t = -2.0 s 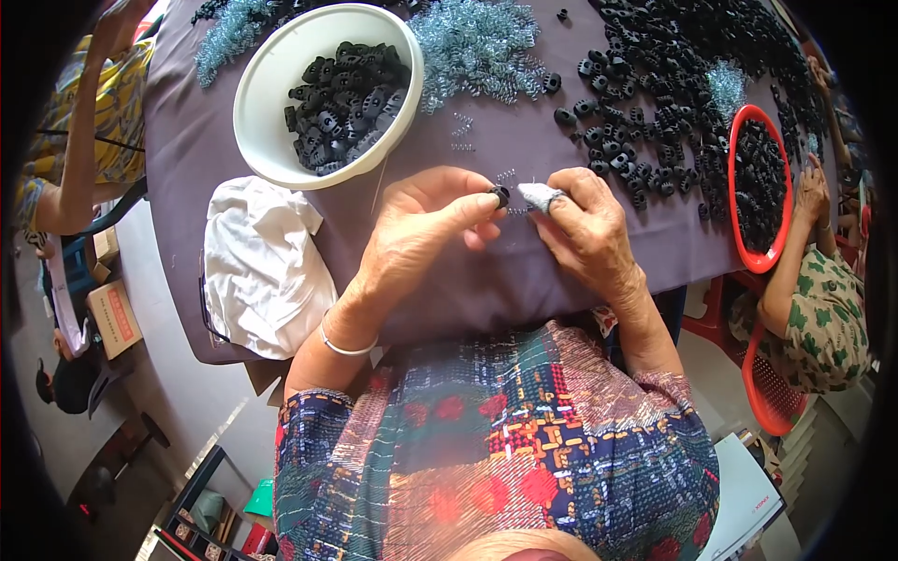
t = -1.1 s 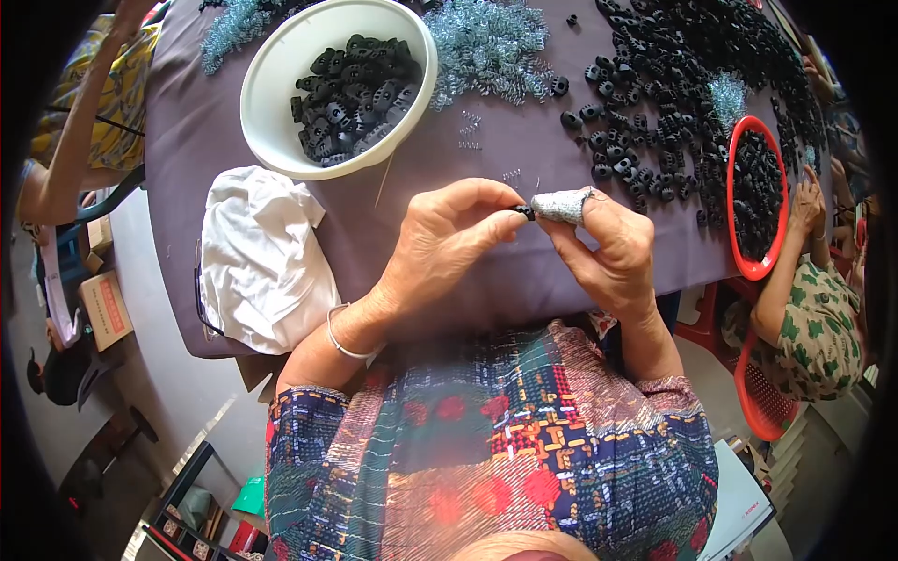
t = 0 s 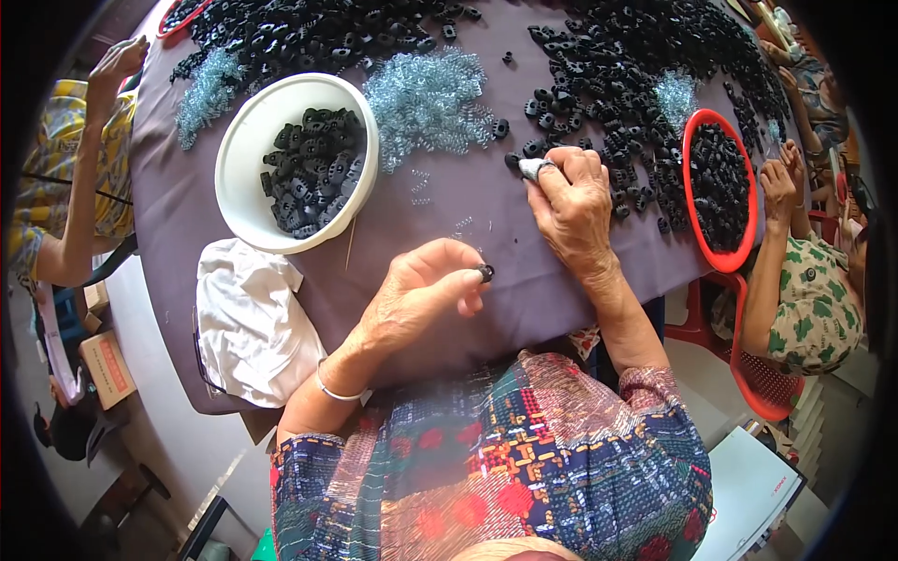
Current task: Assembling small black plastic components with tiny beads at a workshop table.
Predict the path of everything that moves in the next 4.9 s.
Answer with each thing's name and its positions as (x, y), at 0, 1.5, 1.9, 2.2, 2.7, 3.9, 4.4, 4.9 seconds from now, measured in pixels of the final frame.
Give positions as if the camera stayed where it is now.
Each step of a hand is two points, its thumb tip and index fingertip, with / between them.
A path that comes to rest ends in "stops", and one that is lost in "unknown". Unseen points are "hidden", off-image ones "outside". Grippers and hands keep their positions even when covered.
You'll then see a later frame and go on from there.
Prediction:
black plastic cord lock housing: (485, 272) (483, 261) (483, 259) (482, 260) (481, 261) (443, 236) (455, 230) (470, 248)
small black plastic plunger: hidden (511, 253) (493, 254) (493, 257) (489, 260) hidden hidden hidden
left hand: (474, 274)/(479, 270) (476, 266)/(481, 262) (476, 267)/(480, 258) (476, 268)/(479, 259) (478, 268)/(479, 262) (438, 242)/(439, 231) (440, 237)/(450, 229) (458, 253)/(464, 248)
right hand: (534, 184)/(538, 175) (518, 264)/(515, 235) (503, 266)/(497, 240) (504, 264)/(496, 241) (501, 260)/(496, 245) (461, 233)/(453, 212) (464, 255)/(466, 198) (472, 261)/(476, 210)

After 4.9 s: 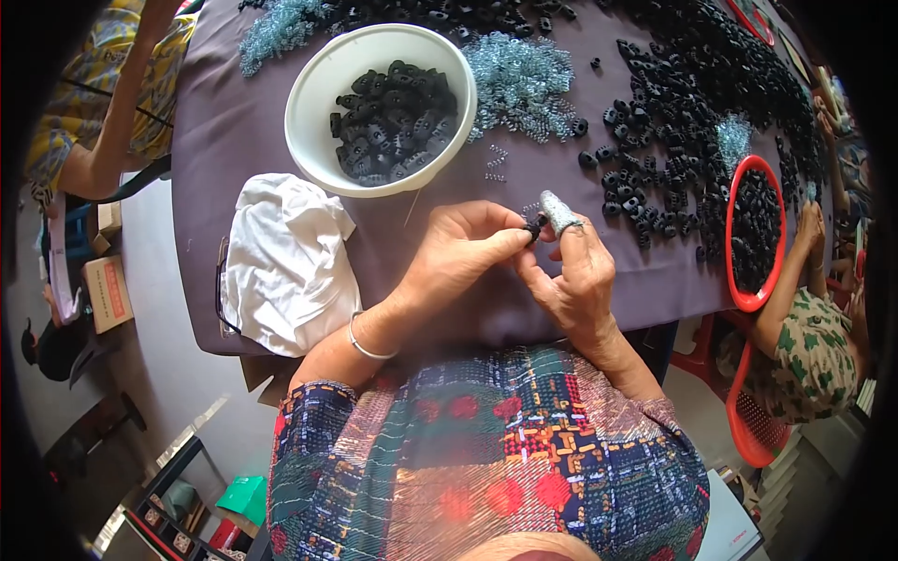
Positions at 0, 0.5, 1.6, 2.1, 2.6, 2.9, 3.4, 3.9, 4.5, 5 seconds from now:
black plastic cord lock housing: (532, 231) (533, 235) (538, 247) (532, 240) (405, 146) hidden hidden hidden hidden hidden
black plastic cord lock housing: hidden hidden hidden hidden hidden hidden (582, 135) (541, 236) (535, 253) (531, 256)
left hand: (522, 234)/(525, 231) (524, 245)/(523, 239) (526, 249)/(530, 247) (525, 249)/(525, 244) (405, 159)/(397, 143) (404, 147)/(395, 118) (533, 263)/(537, 245) (529, 248)/(532, 226) (528, 262)/(541, 244) (528, 266)/(530, 244)
right hand: (528, 245)/(547, 197) (528, 246)/(541, 214) (527, 261)/(548, 228) (519, 262)/(536, 231) (604, 180)/(618, 164) (585, 193)/(585, 176) (574, 145)/(588, 132) (547, 250)/(560, 220) (618, 235)/(628, 220) (606, 240)/(607, 226)

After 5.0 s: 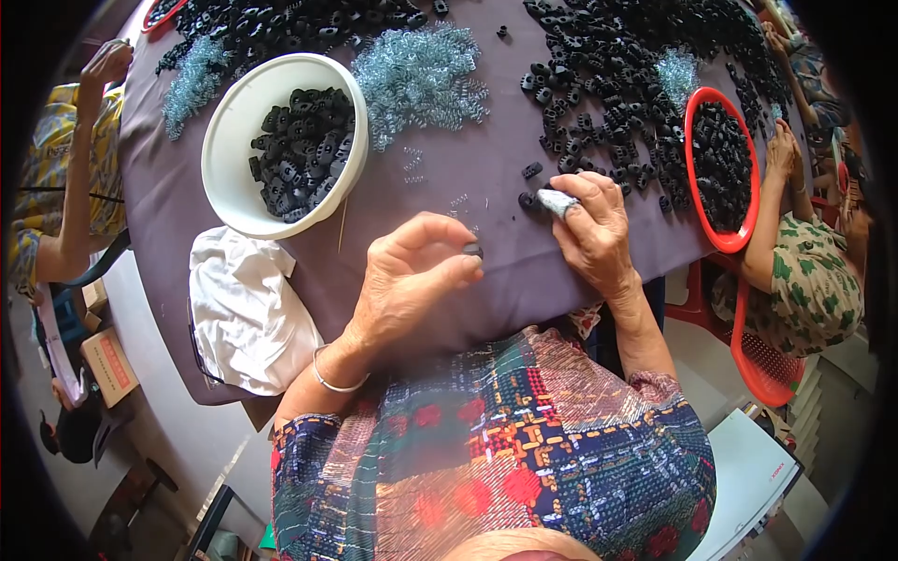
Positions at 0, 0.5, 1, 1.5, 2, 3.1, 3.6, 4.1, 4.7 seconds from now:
black plastic cord lock housing: (473, 251) (439, 217) (453, 217) (465, 225) (472, 235) (470, 237) (476, 242) (473, 233) (478, 233)
small metal spring: hidden (461, 199) (479, 209) (480, 222) hidden hidden hidden hidden hidden
small black plastic plunger: hidden hidden hidden hidden hidden hidden hidden (535, 162) (496, 226)
left hand: (471, 262)/(470, 238) (427, 216)/(432, 197) (447, 223)/(445, 208) (462, 233)/(457, 217) (457, 238)/(464, 230) (460, 243)/(462, 234) (465, 247)/(466, 237) (459, 236)/(463, 228) (465, 235)/(471, 226)
right hand: (558, 213)/(554, 199) (502, 203)/(499, 188) (499, 209)/(507, 201) (511, 223)/(510, 215) (558, 200)/(555, 179) (549, 151)/(562, 140) (550, 156)/(559, 142) (540, 172)/(537, 152) (504, 231)/(496, 206)

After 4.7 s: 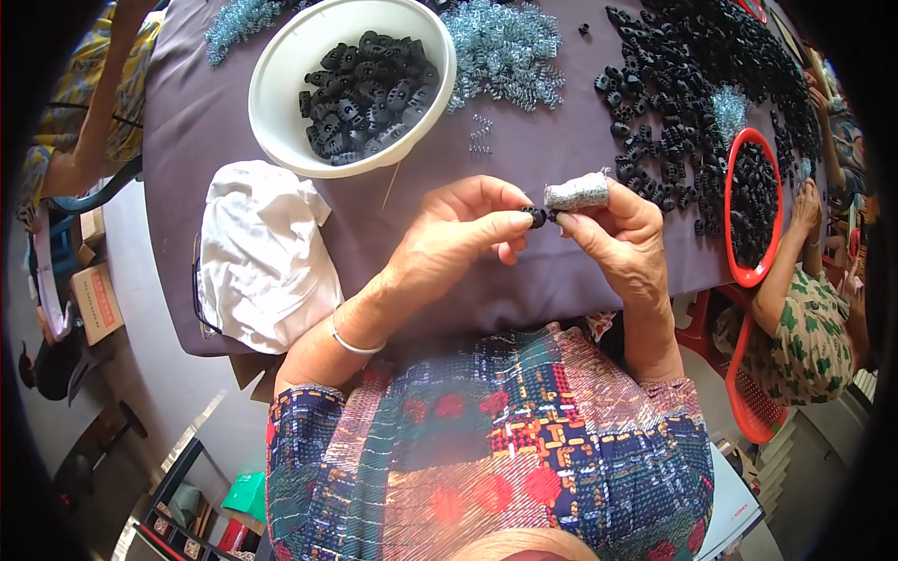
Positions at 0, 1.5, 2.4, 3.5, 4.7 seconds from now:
black plastic cord lock housing: (533, 217) (513, 202) (496, 179) (521, 205) (514, 212)
small black plastic plunger: (551, 215) (526, 203) (506, 180) hidden hidden
left hand: (522, 216)/(525, 209) (508, 208)/(508, 192) (492, 181)/(489, 168) (504, 202)/(516, 199) (502, 206)/(510, 209)
right hand: (559, 221)/(555, 195) (537, 214)/(537, 195) (516, 186)/(519, 178) (523, 222)/(525, 178) (512, 226)/(521, 196)

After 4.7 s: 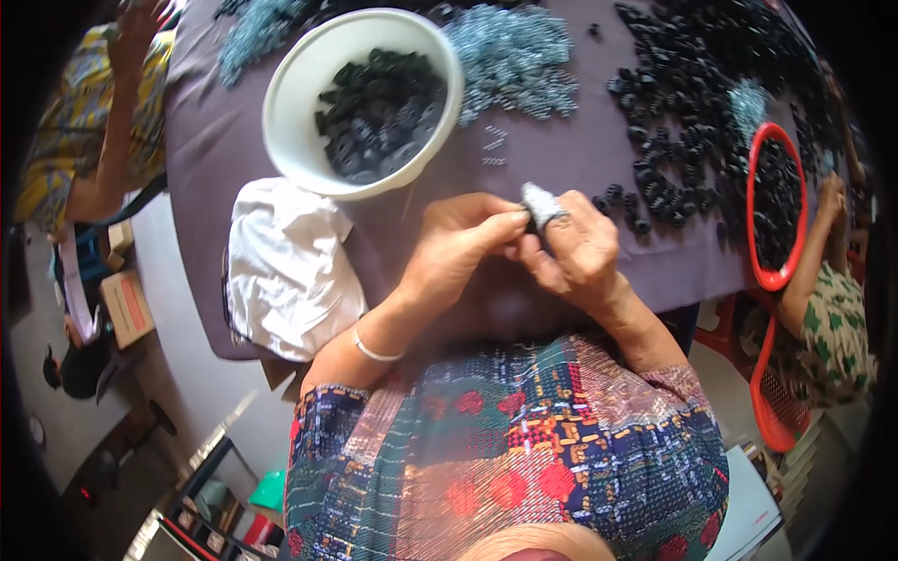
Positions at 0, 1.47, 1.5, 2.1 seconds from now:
left hand: (516, 216)/(525, 218) (510, 221)/(523, 213) (509, 219)/(522, 210) (514, 214)/(513, 194)
right hand: (528, 236)/(535, 206) (598, 167)/(610, 153) (589, 166)/(600, 150) (595, 172)/(606, 157)

